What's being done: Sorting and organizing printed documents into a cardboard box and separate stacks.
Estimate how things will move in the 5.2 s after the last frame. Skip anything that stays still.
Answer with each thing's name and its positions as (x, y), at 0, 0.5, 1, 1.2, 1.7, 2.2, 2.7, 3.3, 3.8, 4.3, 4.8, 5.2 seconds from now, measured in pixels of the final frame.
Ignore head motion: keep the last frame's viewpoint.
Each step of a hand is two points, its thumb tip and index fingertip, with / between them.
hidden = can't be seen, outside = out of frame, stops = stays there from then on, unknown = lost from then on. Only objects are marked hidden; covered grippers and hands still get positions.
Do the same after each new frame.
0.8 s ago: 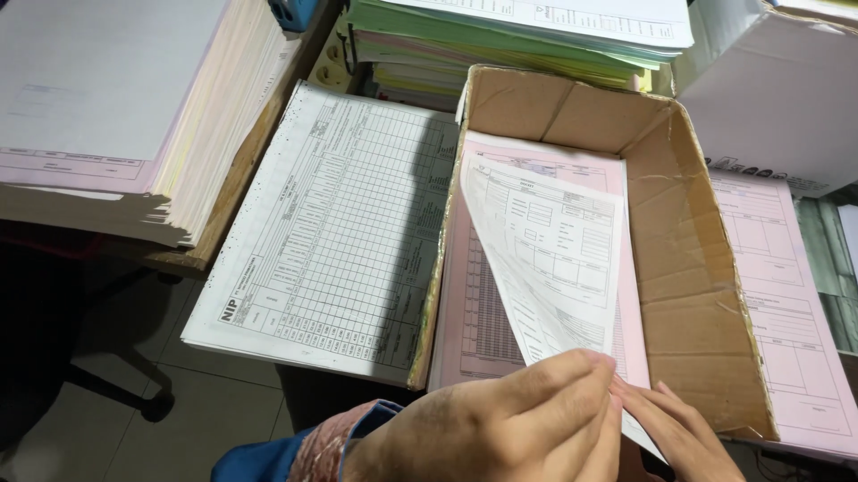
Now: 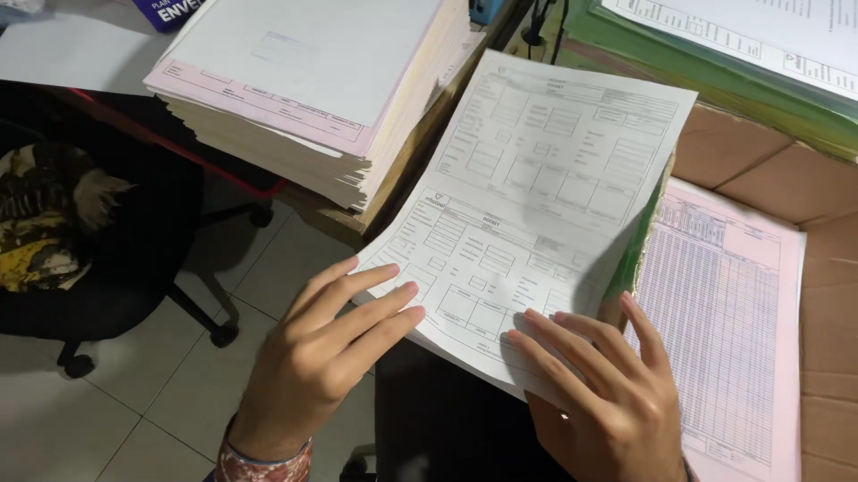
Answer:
white printed form sheet with boxes: (532, 221) (492, 228) (477, 239) (469, 244) (471, 255) (560, 292) stops
pink sheet with dense printed table: (711, 328) (711, 328) (711, 328) (711, 328) (711, 328) (711, 328) (711, 328) (711, 328) outside outside outside outside
left hand: (406, 315)/(417, 311) (369, 303)/(362, 190) (442, 70)/(460, 67) (447, 67)/(449, 84) (565, 116)/(536, 129) (547, 181)/(598, 123) outside outside outside outside outside outside
right hand: (528, 375)/(516, 332) (458, 343)/(464, 303) (456, 330)/(472, 301) (462, 335)/(475, 298) (503, 317)/(476, 312) (515, 316)/(573, 267) outside outside outside outside outside outside

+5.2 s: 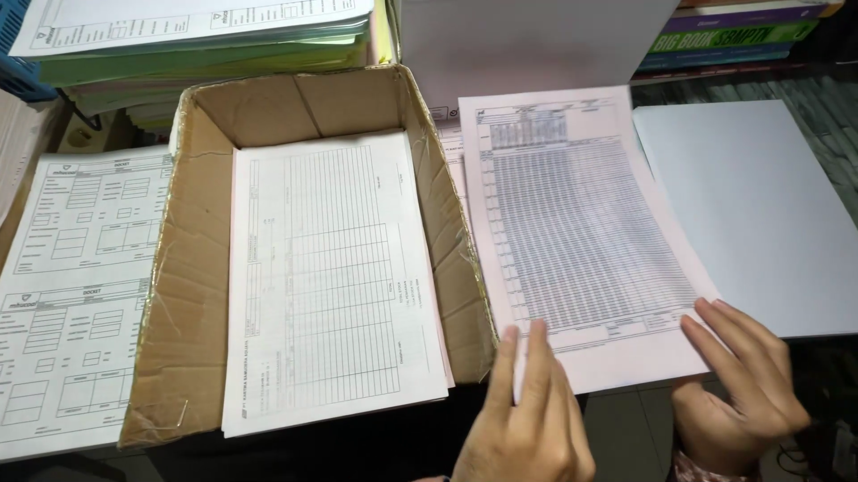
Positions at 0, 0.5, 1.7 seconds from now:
pink sheet with dense printed table: (576, 232) (539, 229) (533, 228)
left hand: (558, 381)/(552, 356) (571, 330)/(580, 282) (573, 341)/(573, 273)
right hand: (707, 383)/(686, 321) (651, 301)/(627, 281) (522, 243)/(507, 167)

